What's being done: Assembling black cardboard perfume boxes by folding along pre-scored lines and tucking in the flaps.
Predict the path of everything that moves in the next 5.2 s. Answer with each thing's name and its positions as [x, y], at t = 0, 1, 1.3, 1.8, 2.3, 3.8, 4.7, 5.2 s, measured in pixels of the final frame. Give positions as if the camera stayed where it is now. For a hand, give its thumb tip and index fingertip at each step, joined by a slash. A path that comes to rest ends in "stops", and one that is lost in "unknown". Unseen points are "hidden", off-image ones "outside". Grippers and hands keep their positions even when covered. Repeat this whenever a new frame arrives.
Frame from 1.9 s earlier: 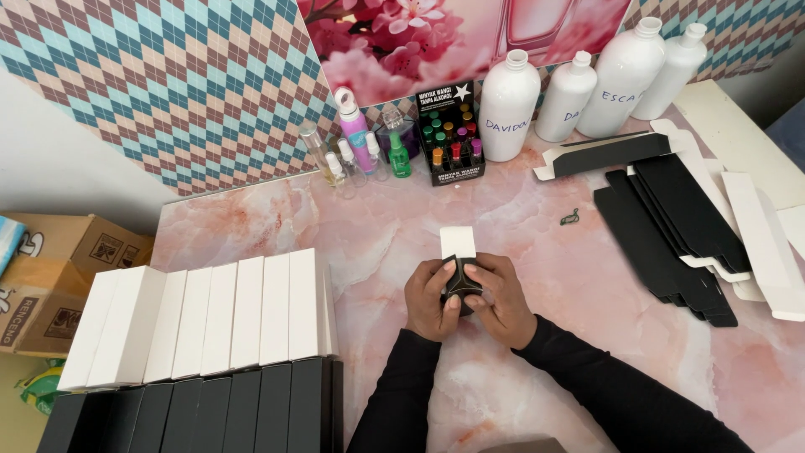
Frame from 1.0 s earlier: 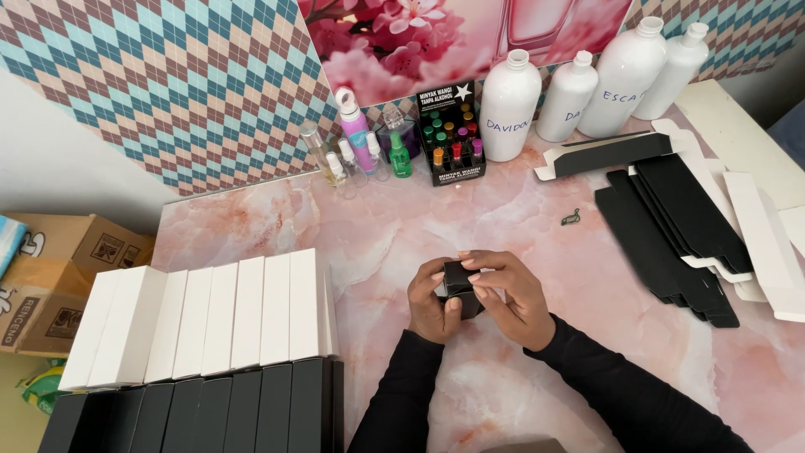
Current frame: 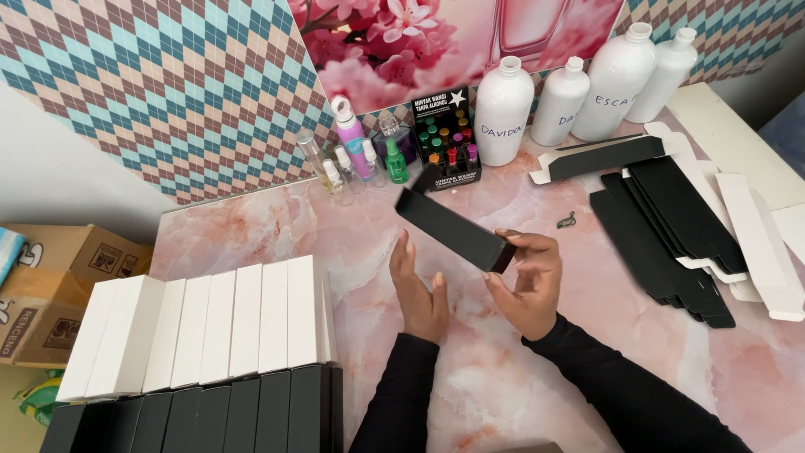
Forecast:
black cardboard perfume box: [454, 230] [464, 295] stops
left hand: [434, 274]/[413, 241] [470, 305]/[445, 263] [464, 305]/[458, 264] [461, 310]/[462, 282] [462, 306]/[444, 284] [457, 291]/[455, 285] [450, 304]/[451, 295] [458, 308]/[457, 298]
right hand: [487, 267]/[517, 268] [476, 294]/[468, 256] [477, 302]/[468, 279] [476, 300]/[475, 287] [476, 299]/[471, 286] [473, 284]/[467, 286] [468, 291]/[470, 291] [471, 302]/[470, 292]

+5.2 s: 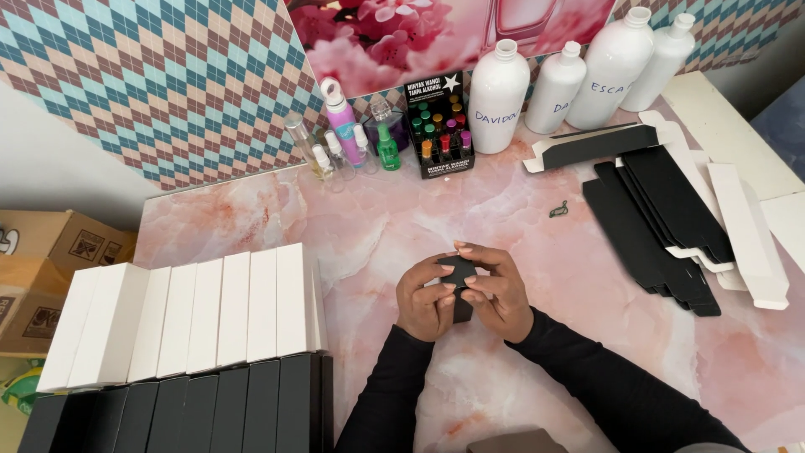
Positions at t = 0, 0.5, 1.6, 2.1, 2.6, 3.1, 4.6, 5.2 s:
black cardboard perfume box: [459, 286] [492, 282] [480, 300] [452, 270] [483, 267] [488, 249] [486, 257] [483, 261]
left hand: [452, 297]/[451, 286] [432, 256]/[416, 224] [482, 306]/[468, 242] [437, 251]/[438, 227] [454, 290]/[461, 241] [469, 299]/[468, 259] [489, 316]/[470, 259] [488, 318]/[474, 247]
right hand: [465, 291]/[464, 280] [489, 222]/[485, 203] [472, 245]/[479, 249] [450, 302]/[471, 205] [509, 211]/[501, 222] [475, 255]/[511, 190] [476, 263]/[494, 201] [503, 219]/[511, 198]

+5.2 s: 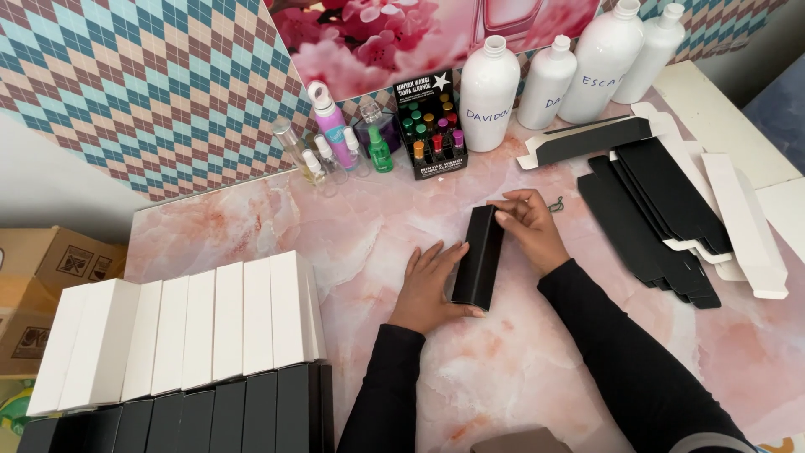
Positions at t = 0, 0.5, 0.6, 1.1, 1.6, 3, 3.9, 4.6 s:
black cardboard perfume box: [478, 258] [482, 261] [482, 260] [478, 261] [479, 262] [477, 248] [330, 389] outside
left hand: [486, 316]/[469, 244] [488, 320]/[468, 257] [488, 322]/[468, 257] [484, 318]/[465, 251] [486, 324]/[468, 243] [479, 304]/[464, 251] outside outside
right hand: [497, 215]/[504, 194] [489, 219]/[495, 203] [505, 209]/[502, 203] [475, 279]/[476, 204] [499, 212]/[493, 200] [508, 206]/[495, 198] [378, 315]/[368, 289] outside/[47, 441]

